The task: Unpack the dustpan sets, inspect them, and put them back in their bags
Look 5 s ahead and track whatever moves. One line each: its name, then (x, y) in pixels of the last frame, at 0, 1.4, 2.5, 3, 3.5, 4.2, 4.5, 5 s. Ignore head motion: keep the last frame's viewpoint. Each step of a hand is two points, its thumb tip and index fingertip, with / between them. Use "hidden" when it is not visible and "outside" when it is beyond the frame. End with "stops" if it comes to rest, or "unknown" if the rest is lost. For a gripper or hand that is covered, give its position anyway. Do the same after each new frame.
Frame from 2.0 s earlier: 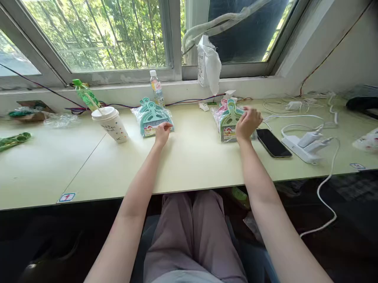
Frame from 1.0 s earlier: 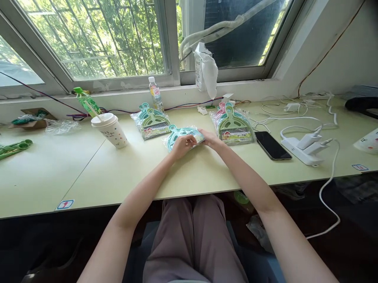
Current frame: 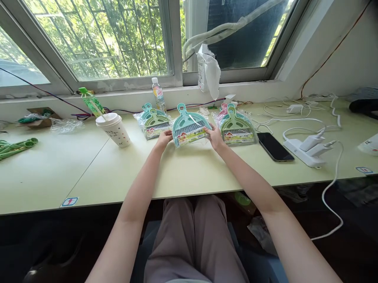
teal plastic dustpan: (190, 127) (189, 128) (182, 123) (184, 124) (185, 123) (177, 122) (172, 121) (175, 122)
small teal hand brush: (190, 126) (188, 127) (181, 122) (183, 123) (184, 123) (176, 124) (172, 123) (175, 123)
colorful paper label card: (193, 136) (192, 137) (186, 131) (188, 131) (189, 132) (192, 137) (201, 130) (195, 138)
clear plastic bag: (190, 128) (189, 129) (182, 124) (185, 125) (185, 125) (179, 125) (173, 123) (177, 123)
left hand: (180, 136)/(177, 132) (180, 136)/(177, 132) (175, 129)/(172, 125) (177, 130)/(172, 122) (177, 130)/(173, 122) (169, 128)/(165, 121) (165, 127)/(161, 120) (169, 126)/(164, 122)
right hand: (202, 126)/(202, 122) (202, 127)/(202, 125) (195, 128)/(194, 133) (194, 131)/(196, 135) (196, 133)/(195, 135) (196, 135)/(196, 138) (207, 131)/(205, 131) (202, 125)/(198, 126)

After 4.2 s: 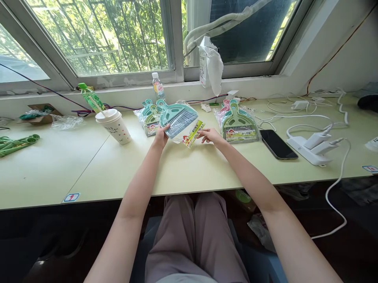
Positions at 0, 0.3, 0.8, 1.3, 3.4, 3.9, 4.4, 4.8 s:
teal plastic dustpan: (178, 119) (173, 118) (176, 118) (189, 118) (192, 122) (191, 124) (179, 123) (185, 144)
small teal hand brush: (177, 120) (172, 119) (176, 120) (188, 120) (189, 123) (190, 122) (206, 127) (206, 144)
colorful paper label card: (193, 134) (202, 127) stops
clear plastic bag: (180, 122) (174, 120) (177, 120) (189, 118) (150, 134) stops
left hand: (170, 125)/(166, 118) (166, 123)/(161, 117) (170, 123)/(165, 118) (182, 124)/(176, 118) (173, 119)/(175, 118) (184, 125)/(182, 120) (165, 118)/(169, 121) (176, 133)/(176, 137)
right hand: (197, 132)/(197, 135) (208, 128)/(206, 128) (204, 122)/(199, 123) (196, 125)/(200, 130) (203, 122)/(204, 123) (192, 127)/(193, 119) (203, 117)/(202, 121) (202, 134)/(205, 134)

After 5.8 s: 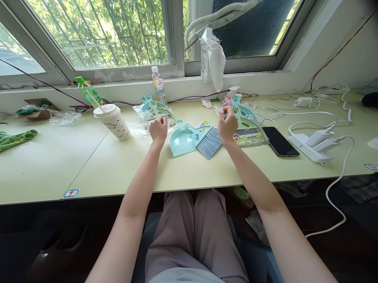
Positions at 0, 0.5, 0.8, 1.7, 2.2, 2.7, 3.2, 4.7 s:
teal plastic dustpan: (183, 141) (183, 141) (184, 141) (207, 137) (204, 138) (203, 138) (201, 134) hidden
left hand: (164, 118)/(167, 125) (167, 118)/(169, 125) (176, 129)/(174, 133) (188, 136)/(185, 144) (184, 136)/(189, 129) (184, 131)/(190, 129) (185, 130)/(190, 131) unknown
right hand: (221, 108)/(217, 111) (210, 114)/(210, 115) (197, 135)/(200, 131) (195, 137)/(195, 137) (195, 135)/(193, 135) (195, 133)/(192, 132) (196, 131)/(193, 131) (197, 132)/(198, 123)

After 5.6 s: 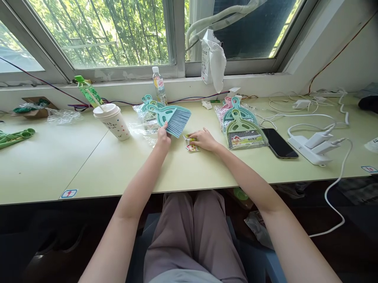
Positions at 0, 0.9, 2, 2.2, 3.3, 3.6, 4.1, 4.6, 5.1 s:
teal plastic dustpan: (173, 119) (190, 121) stops
small teal hand brush: (173, 120) (188, 122) stops
colorful paper label card: (191, 143) (200, 142) (199, 129) (199, 126) stops
left hand: (166, 120)/(165, 119) (186, 124)/(181, 118) (191, 126)/(182, 118) (191, 129)/(180, 118) (190, 123)/(184, 118) (191, 130)/(183, 120) (192, 130)/(182, 118) stops
right hand: (189, 142)/(186, 140) (199, 123)/(202, 111) unknown

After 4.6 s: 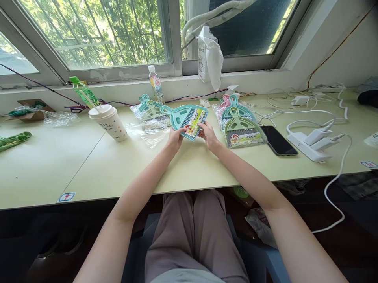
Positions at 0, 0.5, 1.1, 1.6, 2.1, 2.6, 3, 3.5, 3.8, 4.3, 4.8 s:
small teal hand brush: (185, 119) (186, 119) (187, 118) (186, 121) (184, 126) (186, 121) (187, 118) (190, 115) stops
clear plastic bag: (149, 131) (149, 131) (149, 131) (148, 133) (151, 118) (160, 102) (165, 99) (172, 100) (178, 105) (181, 105) (183, 108)
left hand: (187, 128)/(179, 118) (188, 129)/(179, 116) (181, 119)/(183, 119) (170, 130)/(170, 132) (161, 129)/(166, 125) (168, 120)/(165, 111) (164, 112)/(160, 111) (177, 128)/(180, 116) (184, 137)/(188, 124) (178, 122)/(182, 122) (185, 125)/(190, 127)

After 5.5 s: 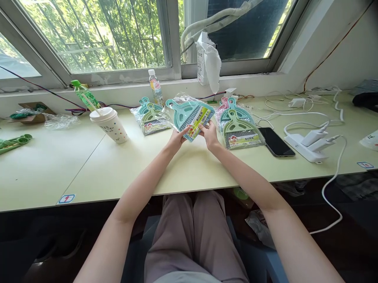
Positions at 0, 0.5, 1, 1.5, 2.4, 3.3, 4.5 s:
teal plastic dustpan: (193, 117) (196, 117) (191, 124) (191, 124) (190, 123) (182, 129) (195, 118)
small teal hand brush: (190, 116) (193, 115) (188, 122) (188, 122) (187, 122) (179, 126) (192, 117)
colorful paper label card: (199, 123) (202, 122) (196, 128) (195, 128) (195, 127) (190, 132) (200, 124)
clear plastic bag: (185, 112) (190, 112) (185, 117) (184, 118) (182, 121) (173, 128) (190, 115)
right hand: (197, 123)/(202, 120) (201, 123)/(205, 120) (194, 127)/(199, 124) (193, 127)/(198, 124) (193, 128)/(198, 125) (188, 132)/(191, 127) (198, 123)/(202, 121)

